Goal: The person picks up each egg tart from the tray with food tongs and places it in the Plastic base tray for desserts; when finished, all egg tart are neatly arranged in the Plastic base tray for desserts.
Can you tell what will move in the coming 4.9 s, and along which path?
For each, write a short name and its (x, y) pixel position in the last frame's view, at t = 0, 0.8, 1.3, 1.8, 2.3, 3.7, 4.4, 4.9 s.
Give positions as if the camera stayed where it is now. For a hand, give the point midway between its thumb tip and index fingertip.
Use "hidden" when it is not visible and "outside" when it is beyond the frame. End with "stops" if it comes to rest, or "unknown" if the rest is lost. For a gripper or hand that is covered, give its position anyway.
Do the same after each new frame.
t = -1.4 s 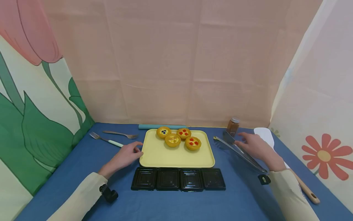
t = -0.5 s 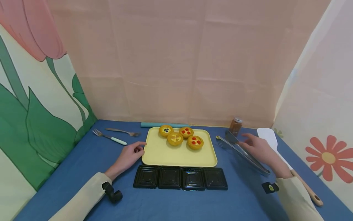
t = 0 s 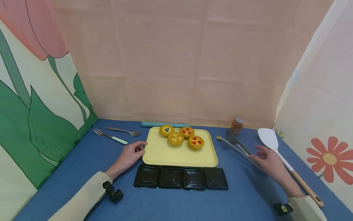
metal food tongs: (243, 150) (243, 150) (243, 150) (242, 149) (235, 146) (215, 146) stops
right hand: (249, 152) (250, 155) (244, 154) (244, 154) (239, 151) (221, 151) (221, 151) (224, 152)

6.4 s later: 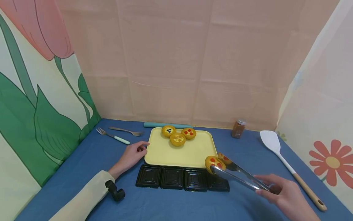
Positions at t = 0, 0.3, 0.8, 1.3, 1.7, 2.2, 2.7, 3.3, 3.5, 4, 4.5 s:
metal food tongs: (243, 176) (247, 183) (247, 184) (249, 183) (247, 171) (235, 156) (222, 145) (214, 141) (213, 140) (208, 138) (205, 137)
egg tart with red topping: (215, 165) (217, 170) (219, 173) stops
right hand: (252, 184) (255, 190) (255, 192) (258, 191) (256, 180) (243, 164) (229, 152) (221, 147) (219, 146) (215, 143) (210, 141)

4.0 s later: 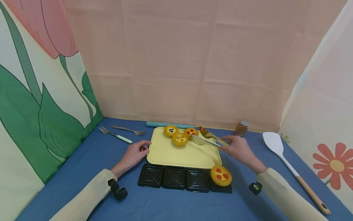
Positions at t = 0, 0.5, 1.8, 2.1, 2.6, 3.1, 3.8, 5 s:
metal food tongs: (211, 139) (208, 137) (207, 137) (209, 136) (213, 139) (215, 145) (219, 155) (224, 175)
egg tart with red topping: (191, 133) (191, 133) (192, 133) (193, 132) (196, 132) (197, 138) (198, 146) (198, 164)
right hand: (217, 144) (212, 142) (212, 142) (214, 141) (219, 144) (224, 152) (228, 162) (234, 183)

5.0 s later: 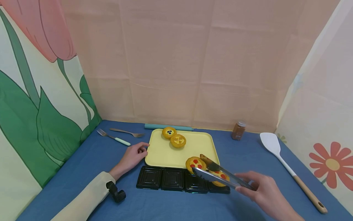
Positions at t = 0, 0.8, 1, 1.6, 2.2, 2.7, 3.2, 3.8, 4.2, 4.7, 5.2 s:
metal food tongs: (222, 175) (220, 181) (219, 181) (221, 178) (218, 168) (212, 157) (206, 150) (201, 146) (198, 145) (195, 144) (194, 144)
egg tart with red topping: (196, 165) (194, 173) (193, 174) stops
right hand: (232, 183) (231, 189) (230, 189) (231, 186) (227, 175) (222, 164) (215, 156) (208, 151) (205, 150) (201, 148) (201, 149)

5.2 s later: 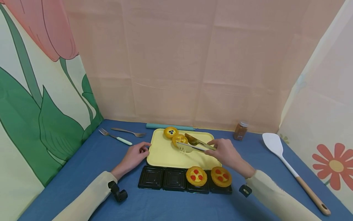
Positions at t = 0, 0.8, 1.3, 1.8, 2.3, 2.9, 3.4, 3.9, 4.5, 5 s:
metal food tongs: (196, 144) (197, 145) (198, 144) (202, 148) (203, 155) (204, 167) (202, 173) (200, 176) (200, 177) (203, 172)
egg tart with yellow topping: (180, 141) (181, 141) (181, 141) (183, 143) (181, 149) (178, 160) (175, 168) (174, 171) (174, 173) (176, 175)
right hand: (203, 149) (204, 150) (206, 151) (211, 155) (213, 163) (213, 174) (211, 180) (209, 181) (210, 182) (212, 178)

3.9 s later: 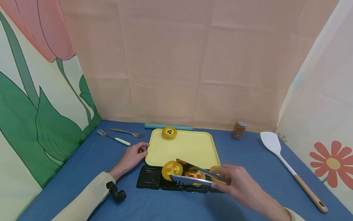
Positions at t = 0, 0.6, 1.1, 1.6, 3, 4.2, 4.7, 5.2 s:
metal food tongs: (199, 175) (199, 176) (202, 172) (201, 160) (193, 140) (185, 135) stops
right hand: (207, 181) (208, 181) (210, 177) (209, 168) (199, 145) (190, 139) stops

